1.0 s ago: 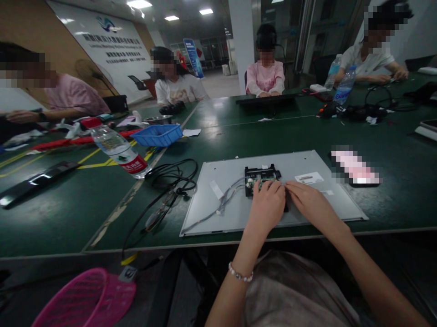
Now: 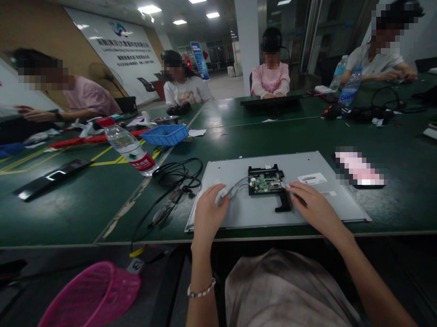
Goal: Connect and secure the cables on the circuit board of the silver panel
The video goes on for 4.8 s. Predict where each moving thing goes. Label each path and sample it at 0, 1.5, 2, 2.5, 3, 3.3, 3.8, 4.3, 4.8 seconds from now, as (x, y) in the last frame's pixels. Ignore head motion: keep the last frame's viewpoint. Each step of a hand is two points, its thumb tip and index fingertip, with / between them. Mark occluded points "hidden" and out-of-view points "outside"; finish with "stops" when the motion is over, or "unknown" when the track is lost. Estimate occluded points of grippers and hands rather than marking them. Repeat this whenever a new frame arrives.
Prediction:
flat ribbon cable with white connector: (287, 186) (287, 186) (287, 185) (286, 184) (301, 180) stops
short white ribbon cable: (268, 166) (268, 166) (268, 166) (268, 166) (268, 166) (267, 165) (269, 159) (272, 159) (272, 157)
left hand: (226, 196)/(227, 187) (234, 197)/(234, 187) (230, 197)/(236, 194) (224, 194)/(227, 193) (252, 174)/(256, 170) (267, 167)/(270, 166) (268, 158)/(269, 159) stops
right hand: (294, 198)/(285, 191) (297, 195)/(290, 188) (296, 187)/(290, 188) (292, 186)/(290, 189) (307, 191)/(300, 183) (299, 198)/(291, 193) stops

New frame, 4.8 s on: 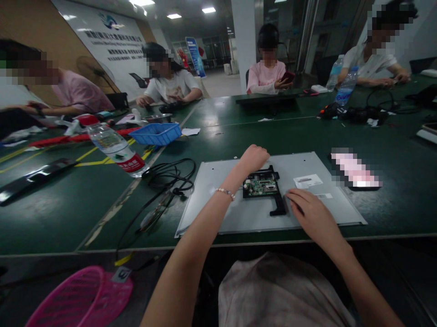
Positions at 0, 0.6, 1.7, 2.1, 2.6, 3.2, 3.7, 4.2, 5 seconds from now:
grey wire bundle with white tape: (218, 209) (218, 209) (218, 209) (218, 209) (218, 209) (218, 209) (218, 209) (220, 200) (225, 200)
flat ribbon cable with white connector: (298, 181) (298, 181) (299, 183) (299, 183) (287, 188) (281, 188) stops
short white ribbon cable: (268, 159) (264, 168) stops
left hand: (265, 158)/(264, 162) (262, 168)/(259, 172) (266, 200)/(269, 192) (265, 200)/(269, 192) (265, 201)/(269, 192) (266, 202)/(270, 193) (242, 201)/(245, 191) (218, 200)/(222, 196) (226, 203)/(229, 194)
right hand: (294, 204)/(284, 197) (294, 205)/(284, 197) (304, 190)/(302, 187) (306, 187)/(303, 188) (291, 192)/(286, 190) (287, 195)/(279, 191) (291, 195)/(283, 191) stops

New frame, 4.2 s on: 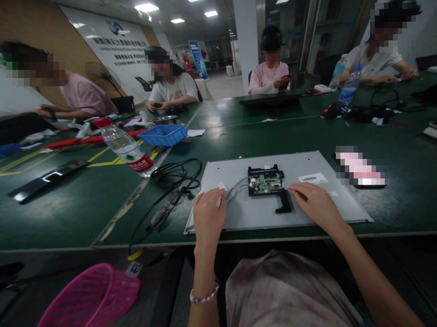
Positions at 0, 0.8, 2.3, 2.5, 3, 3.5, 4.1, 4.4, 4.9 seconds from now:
grey wire bundle with white tape: (227, 196) (232, 197) (226, 199) (227, 198) (205, 220) stops
flat ribbon cable with white connector: (287, 187) (289, 187) (302, 181) (302, 181) (302, 178) stops
left hand: (225, 196)/(229, 193) (233, 200)/(236, 192) (221, 197)/(224, 194) (223, 197)/(225, 194) (258, 173)/(261, 168) (266, 163)/(268, 166) (264, 158)/(266, 159) (266, 160)/(269, 159) (268, 159)/(268, 160)
right hand: (295, 193)/(287, 190) (297, 192)/(289, 189) (310, 186)/(305, 182) (309, 188)/(302, 182) (299, 194)/(290, 189) stops

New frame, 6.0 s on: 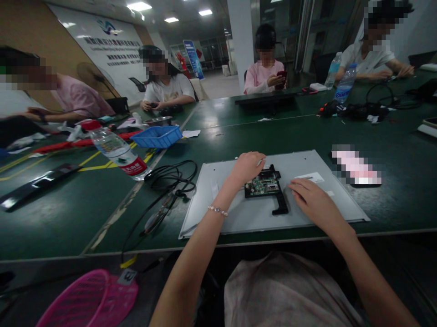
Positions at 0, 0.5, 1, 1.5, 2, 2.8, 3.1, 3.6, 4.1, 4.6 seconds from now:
grey wire bundle with white tape: (199, 225) (199, 225) (222, 201) (219, 206) stops
left hand: (263, 161)/(264, 161) (236, 188)/(237, 177) (218, 202)/(222, 191) (270, 203)/(268, 186) (274, 202)/(269, 185) stops
right hand: (296, 193)/(287, 186) (302, 189)/(300, 181) (302, 190)/(298, 187) (303, 187)/(297, 183) (270, 170)/(268, 170) (262, 165)/(260, 161) (262, 164)/(261, 163) (261, 160)/(260, 162) (254, 170)/(252, 170) (299, 178)/(295, 172)

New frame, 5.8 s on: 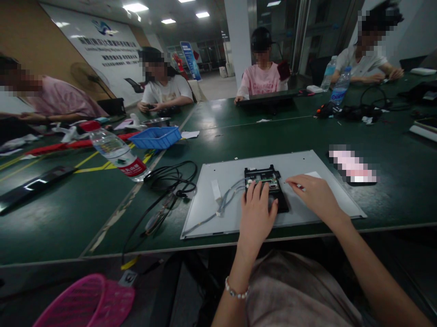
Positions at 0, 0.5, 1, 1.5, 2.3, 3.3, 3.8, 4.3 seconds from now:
grey wire bundle with white tape: (221, 205) (221, 205) (221, 205) (221, 205) (233, 208) (228, 202) stops
left hand: (275, 201)/(270, 185) (275, 201)/(270, 184) (275, 202)/(270, 185) (218, 208)/(219, 196) (235, 212)/(236, 206) (226, 203)/(224, 192) (230, 203)/(227, 190) (224, 205)/(231, 200)
right hand: (293, 185)/(285, 183) (291, 189)/(283, 188) (293, 194)/(283, 185) (299, 202)/(290, 197) (248, 211)/(237, 207) (238, 245)/(231, 219) (297, 191)/(287, 182) (292, 189)/(285, 188)

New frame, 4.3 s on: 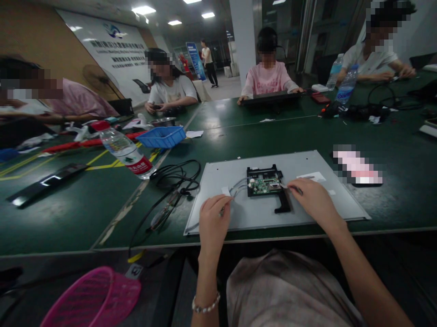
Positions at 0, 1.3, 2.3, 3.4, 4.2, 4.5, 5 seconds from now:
flat ribbon cable with white connector: (286, 186) (298, 180) stops
left hand: (226, 203)/(232, 199) (256, 168)/(255, 164) (254, 162)/(252, 162) (183, 191)/(185, 185) (258, 160)/(259, 160) (258, 159)/(257, 161) (254, 167)/(252, 171)

